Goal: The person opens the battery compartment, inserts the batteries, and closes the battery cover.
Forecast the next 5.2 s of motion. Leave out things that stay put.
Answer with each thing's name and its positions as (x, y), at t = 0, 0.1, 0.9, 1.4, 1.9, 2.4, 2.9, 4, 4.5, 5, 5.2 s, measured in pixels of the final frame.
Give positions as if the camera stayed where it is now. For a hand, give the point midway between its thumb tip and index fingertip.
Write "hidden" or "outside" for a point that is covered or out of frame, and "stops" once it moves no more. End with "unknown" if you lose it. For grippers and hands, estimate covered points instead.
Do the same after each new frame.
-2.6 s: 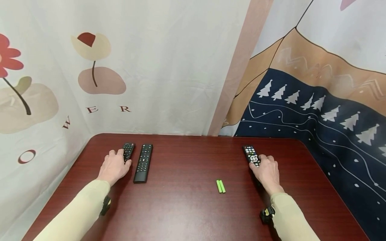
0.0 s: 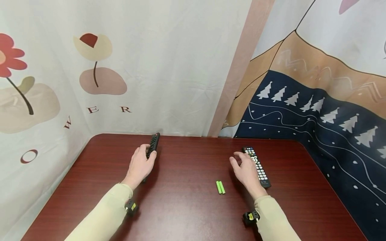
black remote control: (152, 148) (154, 148) (167, 148) (176, 152) (181, 153) (186, 154) (189, 156) stops
left hand: (146, 148) (148, 148) (161, 148) (169, 148) (174, 149) (179, 151) (182, 153) stops
right hand: (228, 156) (227, 156) (215, 156) (207, 157) (197, 158) (190, 160) (187, 159) (187, 160) (188, 160) (191, 159) (193, 158)

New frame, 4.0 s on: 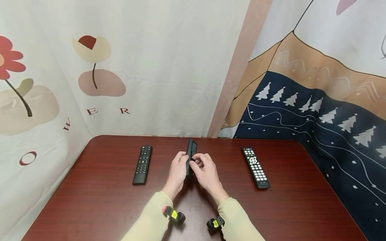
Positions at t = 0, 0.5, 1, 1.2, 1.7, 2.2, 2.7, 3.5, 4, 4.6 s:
black battery cover: hidden hidden hidden (196, 166) (202, 166) (208, 166) (214, 167) (223, 170) (229, 173) (235, 173)
right hand: (186, 161) (187, 161) (190, 160) (192, 159) (198, 159) (204, 159) (209, 160) (217, 164) (223, 167) (228, 170)

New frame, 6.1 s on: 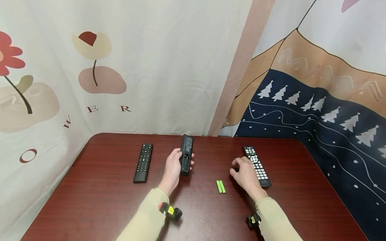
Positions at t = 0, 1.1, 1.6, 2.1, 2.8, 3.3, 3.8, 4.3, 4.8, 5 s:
green battery: (219, 187) (219, 187) (219, 187) (219, 186) (218, 185) (217, 184) (215, 182) (213, 181) (209, 180) (207, 179)
right hand: (227, 168) (215, 183) (212, 187) (211, 188) (212, 187) (211, 185) (209, 184) (207, 182) (202, 181) (201, 180)

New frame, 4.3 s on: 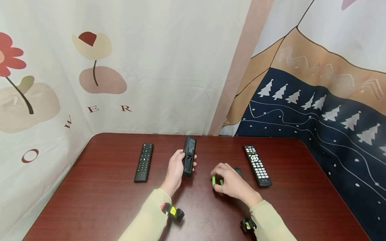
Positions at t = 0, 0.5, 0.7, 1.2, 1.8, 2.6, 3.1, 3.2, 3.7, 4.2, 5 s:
green battery: (213, 180) (209, 179) (207, 178) (205, 176) (201, 174) (197, 172) (195, 170) (194, 170) (193, 170) (193, 169) (194, 167)
right hand: (207, 182) (203, 180) (201, 179) (198, 177) (195, 175) (190, 172) (189, 171) stops

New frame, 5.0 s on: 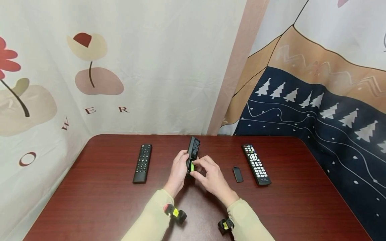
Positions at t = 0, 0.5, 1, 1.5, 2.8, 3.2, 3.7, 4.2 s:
right hand: (187, 170) (188, 167) (187, 172) (185, 172) (189, 172) (193, 172) (200, 171) (206, 172)

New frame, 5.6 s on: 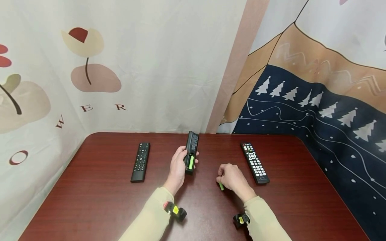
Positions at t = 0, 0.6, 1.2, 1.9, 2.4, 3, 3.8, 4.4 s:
green battery: (221, 186) (221, 186) (218, 181) (215, 175) (212, 172) (207, 169) (203, 166) (200, 165)
right hand: (214, 179) (213, 181) (211, 176) (209, 169) (207, 165) (203, 164) (200, 160) (198, 158)

